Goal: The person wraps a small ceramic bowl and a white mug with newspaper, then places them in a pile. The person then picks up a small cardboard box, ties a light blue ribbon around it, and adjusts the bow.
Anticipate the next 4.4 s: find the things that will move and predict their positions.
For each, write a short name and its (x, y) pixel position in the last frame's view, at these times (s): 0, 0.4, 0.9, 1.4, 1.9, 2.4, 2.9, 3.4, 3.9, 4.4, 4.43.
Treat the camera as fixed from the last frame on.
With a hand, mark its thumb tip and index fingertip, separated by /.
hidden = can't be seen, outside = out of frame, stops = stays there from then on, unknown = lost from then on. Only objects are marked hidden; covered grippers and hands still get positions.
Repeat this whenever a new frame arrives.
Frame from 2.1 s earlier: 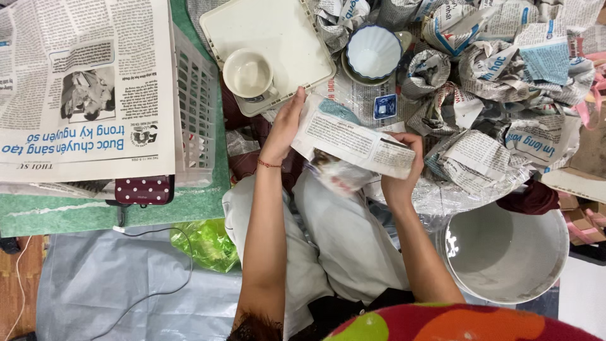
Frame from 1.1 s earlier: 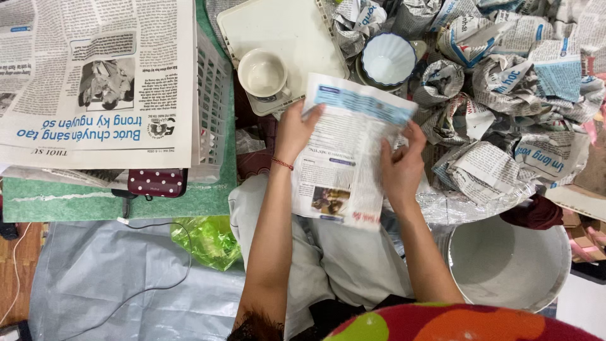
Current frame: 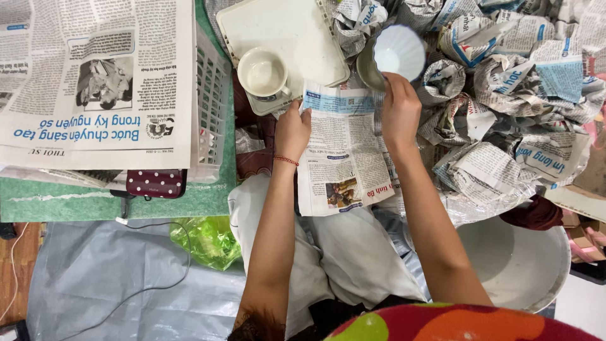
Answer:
newspaper sheet with light blue panel: (344, 149) (328, 133) (322, 143) (332, 115) (351, 119) (343, 118) (356, 116) (357, 138) (358, 148) (356, 136) (356, 136)
fluted blue and white bowl: (399, 53) (361, 118) (340, 135) (344, 138) hidden hidden hidden hidden hidden hidden hidden
left hand: (308, 109)/(302, 104) (311, 94)/(303, 87) (322, 119)/(321, 114) (314, 99)/(308, 90) (355, 132)/(356, 125) (363, 136)/(356, 129) (360, 122)/(358, 115) (352, 122)/(347, 92) (349, 121)/(339, 99) (345, 106)/(324, 97) (345, 108)/(326, 100)
right hand: (387, 82)/(387, 72) (361, 155)/(354, 143) (344, 167)/(339, 155) (350, 167)/(353, 159) (355, 168)/(358, 154) (371, 167)/(374, 156) (367, 164)/(372, 154) (389, 163)/(398, 165) (383, 166)/(385, 161) (367, 152)/(381, 133) (366, 150)/(380, 131)

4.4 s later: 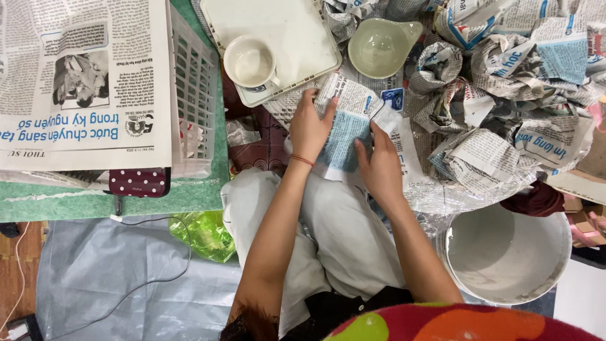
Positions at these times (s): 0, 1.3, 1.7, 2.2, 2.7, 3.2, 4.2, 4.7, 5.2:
newspaper sheet with light blue panel: (347, 128) (340, 118) (345, 117) (351, 117) (353, 120) (346, 123) (352, 136) stops
left hand: (336, 100)/(316, 91) (301, 87)/(298, 78) (286, 83)/(285, 68) (328, 117)/(332, 96) (332, 124)/(333, 98) (343, 116)/(343, 97) (351, 128)/(359, 102) (357, 132)/(366, 99) (349, 119)/(350, 102)
right hand: (358, 143)/(373, 122) (328, 164)/(333, 130) (337, 157)/(330, 141) (349, 152)/(338, 142) (354, 162)/(343, 145) (330, 159)/(342, 124) (373, 125)/(373, 113) (372, 126)/(370, 116) (374, 122)/(378, 113)

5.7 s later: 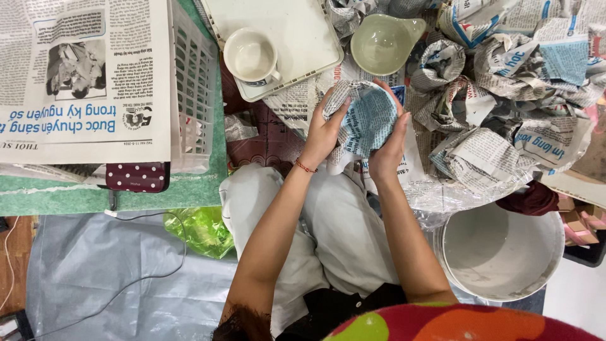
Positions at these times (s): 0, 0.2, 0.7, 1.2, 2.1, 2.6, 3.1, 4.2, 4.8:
newspaper sheet with light blue panel: (360, 120) (361, 118) (362, 120) (363, 134) (385, 113) (367, 128) (355, 130) (349, 145) (358, 128)
left hand: (348, 104)/(344, 88) (345, 104)/(340, 83) (346, 105)/(341, 85) (356, 118)/(356, 98) (361, 110)/(363, 84) (340, 109)/(369, 90) (334, 105)/(365, 91) (360, 126)/(363, 112) (355, 113)/(350, 84)
right hand: (411, 111)/(382, 84) (409, 110)/(390, 84) (409, 122)/(390, 103) (372, 129)/(380, 109) (403, 112)/(412, 96) (378, 123)/(385, 105) (371, 128)/(370, 111) (365, 132)/(370, 116) (374, 118)/(379, 102)

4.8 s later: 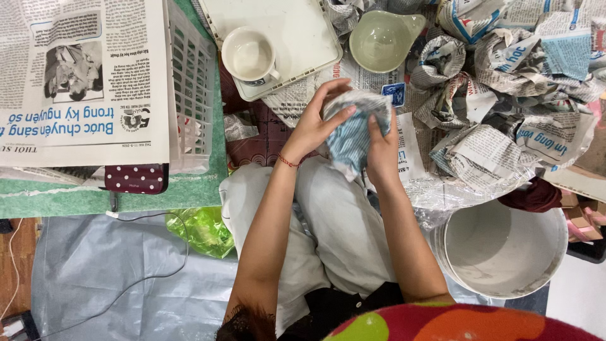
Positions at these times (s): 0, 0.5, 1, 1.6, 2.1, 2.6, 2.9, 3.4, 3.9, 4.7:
newspaper sheet with light blue panel: (356, 128) (377, 97) (373, 101) (364, 97) (343, 89) (327, 89) (320, 86) (317, 87) (325, 83) (325, 83)
left hand: (353, 113)/(348, 84) (346, 135)/(350, 128) (354, 129)/(330, 85) (337, 103)/(344, 107) (317, 86)/(318, 72) (298, 84)/(302, 80) (288, 87)/(289, 80) (289, 84)/(287, 79) (365, 113)/(373, 97) (372, 152)/(386, 106)
right hand: (372, 117)/(377, 102) (395, 100)/(411, 84) (390, 105)/(405, 90) (379, 99)/(391, 86) (357, 96)/(366, 82) (338, 102)/(349, 88) (353, 88)/(354, 79) (347, 81)/(346, 80) (374, 155)/(400, 130) (394, 163)/(421, 128)

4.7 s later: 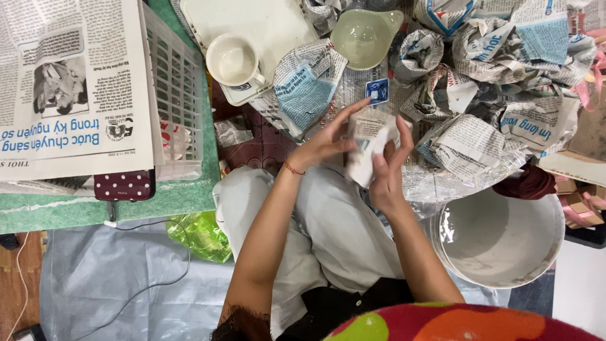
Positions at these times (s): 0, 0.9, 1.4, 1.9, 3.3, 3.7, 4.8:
pale green bowl with handle: (362, 39) (362, 39) (362, 39) (368, 29) (364, 137) (373, 140) (364, 150)
newspaper sheet with 'Linh hoạt' headline: (369, 144) (363, 111) (310, 118) (314, 126) (359, 132) (366, 130) (369, 135)
left hand: (352, 146)/(366, 100) (315, 167)/(329, 89) (282, 89)/(268, 79) (291, 100)/(278, 86) (348, 132)/(361, 109) (358, 164)/(357, 146) (346, 157)/(351, 142)
right hand: (377, 156)/(400, 120) (329, 158)/(350, 96) (362, 93)/(367, 69) (368, 63)/(366, 53) (360, 167)/(355, 155) (362, 169)/(362, 159) (380, 150)/(385, 153)

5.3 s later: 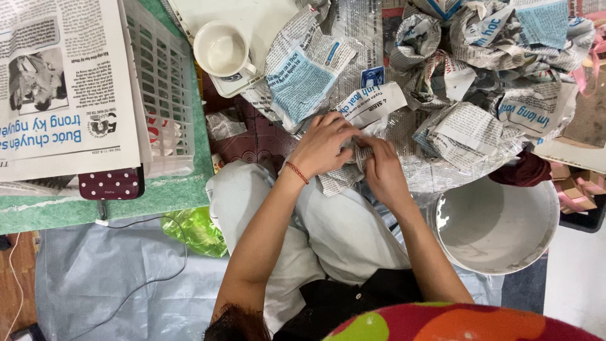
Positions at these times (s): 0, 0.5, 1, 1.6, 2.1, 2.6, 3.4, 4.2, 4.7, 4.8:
newspaper sheet with 'Linh hoạt' headline: (362, 128) (361, 130) (362, 124) (364, 119) (362, 119) (363, 120) (364, 122) (362, 121) (359, 116) (358, 110)
left hand: (349, 151)/(359, 133) (348, 141)/(353, 145) (359, 174)/(347, 141) (344, 144)/(356, 126) (348, 144)/(361, 119) (344, 142)/(350, 130) (343, 142)/(358, 117) (346, 146)/(358, 118) (350, 141)/(355, 121) (349, 140)/(354, 128)
right hand: (371, 156)/(364, 140) (351, 183)/(351, 177) (361, 146)/(369, 151) (370, 133)/(385, 116) (374, 98)/(390, 84) (361, 123)/(370, 119) (382, 128)/(398, 109) (383, 109)/(380, 106) (359, 135)/(367, 108) (353, 124)/(358, 101)

